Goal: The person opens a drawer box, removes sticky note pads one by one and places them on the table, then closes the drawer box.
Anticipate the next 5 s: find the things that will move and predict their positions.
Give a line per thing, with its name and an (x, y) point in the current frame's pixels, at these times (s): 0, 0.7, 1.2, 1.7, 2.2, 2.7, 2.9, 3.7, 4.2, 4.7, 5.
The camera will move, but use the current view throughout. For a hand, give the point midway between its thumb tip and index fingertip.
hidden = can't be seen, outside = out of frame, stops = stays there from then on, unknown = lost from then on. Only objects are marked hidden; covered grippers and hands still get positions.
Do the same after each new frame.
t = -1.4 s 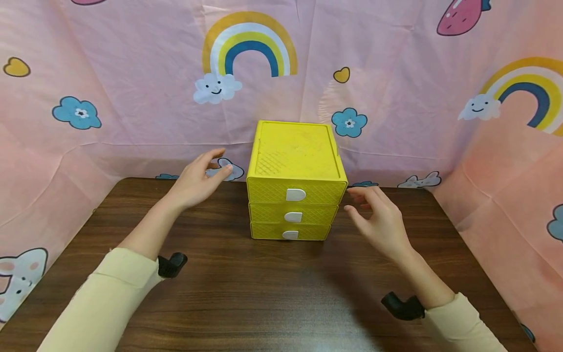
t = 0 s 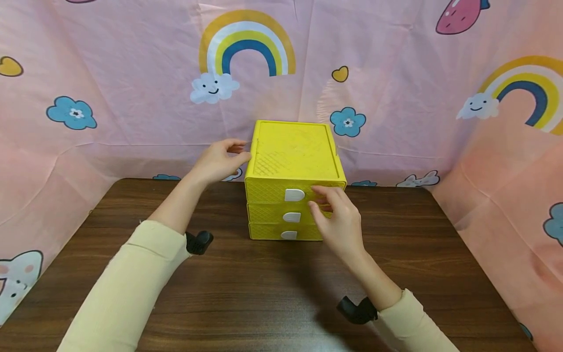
yellow plastic drawer with white handle: (295, 192) (295, 192) (295, 192) (295, 192) (295, 195) (295, 198) (295, 199) (296, 203) (295, 207) (295, 211) (295, 214)
right hand: (302, 196) (295, 197) (292, 195) (291, 193) (292, 197) (292, 204) (292, 207) (292, 214) (293, 220) (294, 228) (295, 233)

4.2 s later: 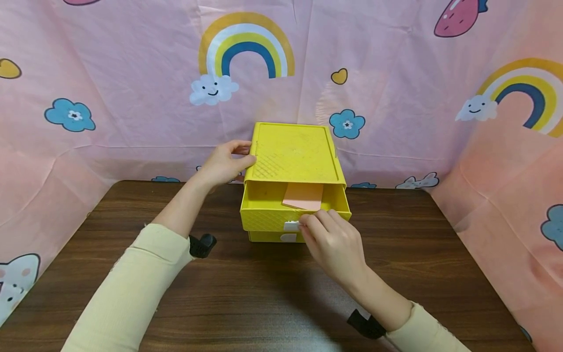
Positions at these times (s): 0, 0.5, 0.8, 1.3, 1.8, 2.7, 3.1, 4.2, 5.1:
yellow plastic drawer with white handle: (295, 208) (294, 213) (294, 215) (295, 217) (295, 221) (296, 228) (296, 231) stops
right hand: (293, 222) (293, 230) (294, 234) (294, 240) (295, 248) (296, 262) (297, 268) (298, 279) (294, 289)

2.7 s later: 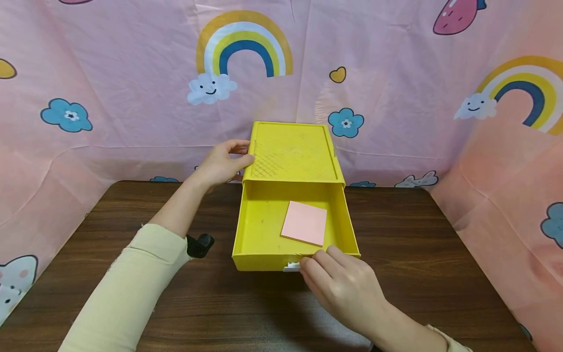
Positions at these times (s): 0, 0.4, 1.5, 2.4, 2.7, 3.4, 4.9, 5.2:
right hand: (295, 263) (296, 268) (297, 279) (293, 290) (290, 285) (292, 264) (283, 234) (277, 230)

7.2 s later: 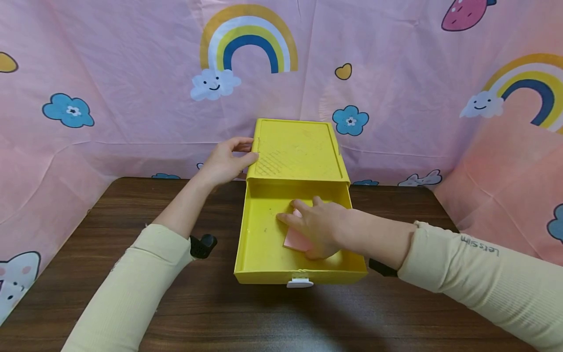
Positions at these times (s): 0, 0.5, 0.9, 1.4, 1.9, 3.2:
pink sticky note pad: (306, 233) (303, 228) (304, 226) (310, 219) (321, 210) (371, 197)
right hand: (282, 236) (285, 232) (285, 230) (292, 225) (305, 216) (351, 201)

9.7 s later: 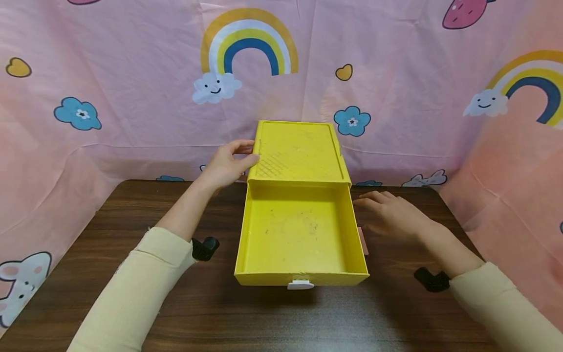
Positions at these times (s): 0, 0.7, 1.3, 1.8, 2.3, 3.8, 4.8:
right hand: (351, 214) (358, 201) (349, 201) (330, 221) (306, 257) (287, 279) (288, 277)

